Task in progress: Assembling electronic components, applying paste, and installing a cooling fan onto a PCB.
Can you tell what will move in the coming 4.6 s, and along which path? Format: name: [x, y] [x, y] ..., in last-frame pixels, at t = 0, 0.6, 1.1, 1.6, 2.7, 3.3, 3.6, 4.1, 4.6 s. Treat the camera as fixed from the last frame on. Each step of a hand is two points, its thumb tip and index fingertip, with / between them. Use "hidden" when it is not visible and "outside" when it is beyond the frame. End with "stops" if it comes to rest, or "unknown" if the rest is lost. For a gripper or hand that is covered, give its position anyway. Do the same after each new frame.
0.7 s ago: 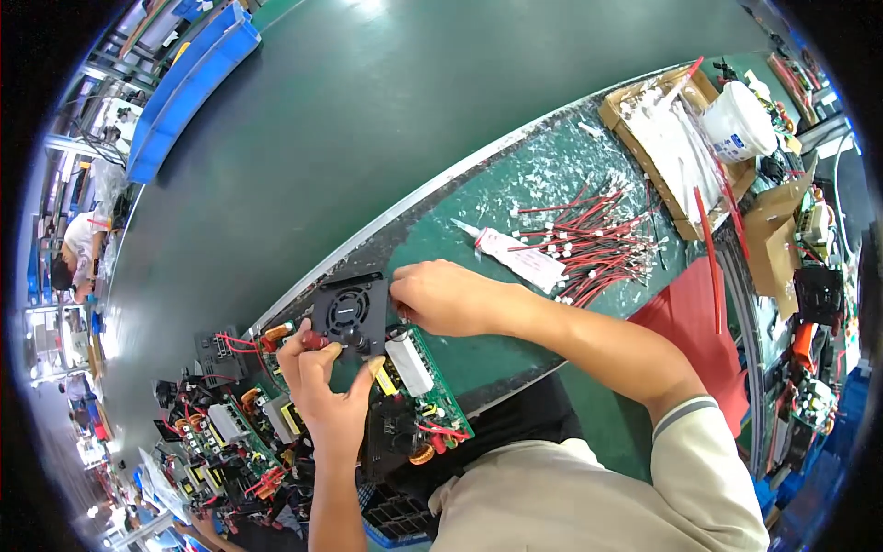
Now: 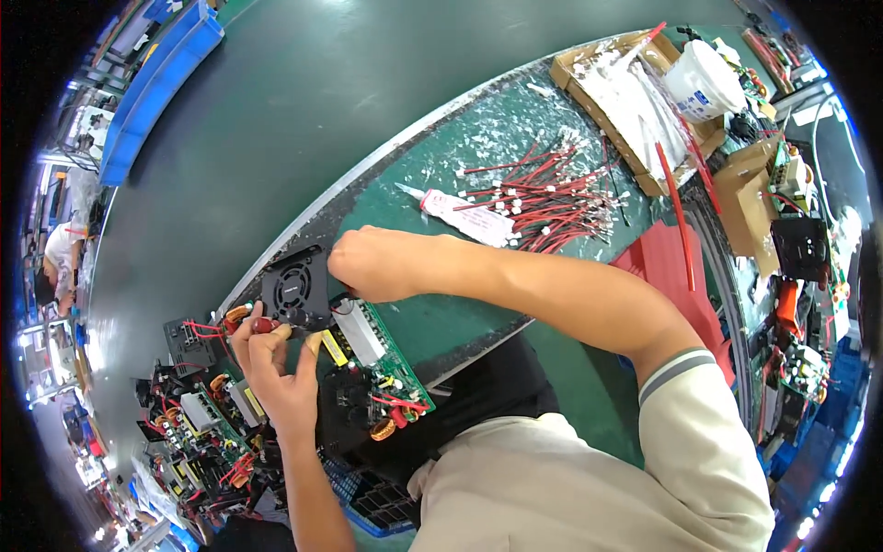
left hand: [312, 337]/[286, 336] [308, 335]/[283, 330] [303, 335]/[282, 330] [301, 336]/[282, 328] [298, 346]/[283, 343] [296, 344]/[282, 339] [217, 312]/[208, 292] [308, 141]/[305, 114] [408, 197]/[432, 149]
right hand: [358, 286]/[362, 276] [353, 283]/[358, 273] [352, 282]/[357, 271] [351, 280]/[353, 269] [352, 283]/[348, 276] [349, 283]/[343, 276] [309, 368]/[293, 318] [367, 456]/[362, 430] [398, 389]/[391, 335]

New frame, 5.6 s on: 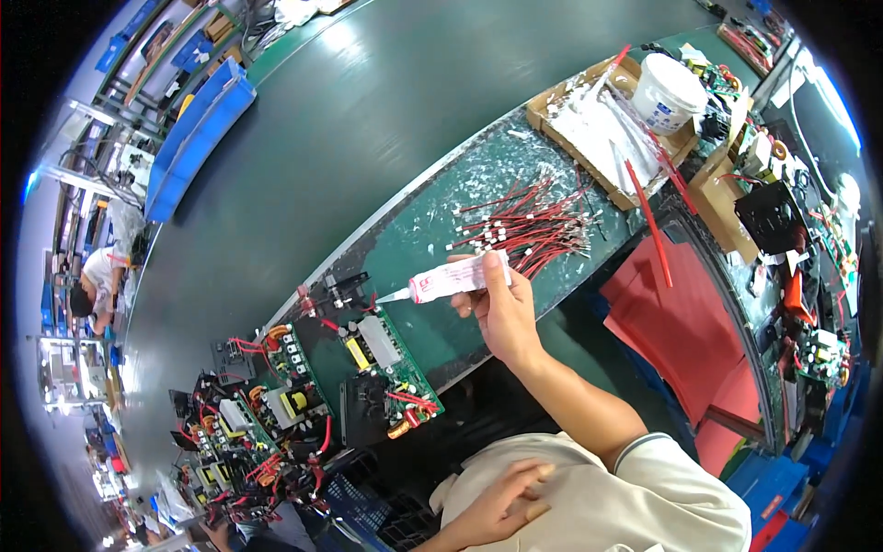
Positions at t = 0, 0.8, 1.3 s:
white paste tube with nozzle: [453, 279] [440, 303] [434, 299]
left hand: [538, 505]/[548, 468] [412, 330]/[408, 308] [413, 337]/[394, 307]
right hand: [493, 253]/[452, 261] [474, 278]/[450, 287] [461, 272]/[441, 279]

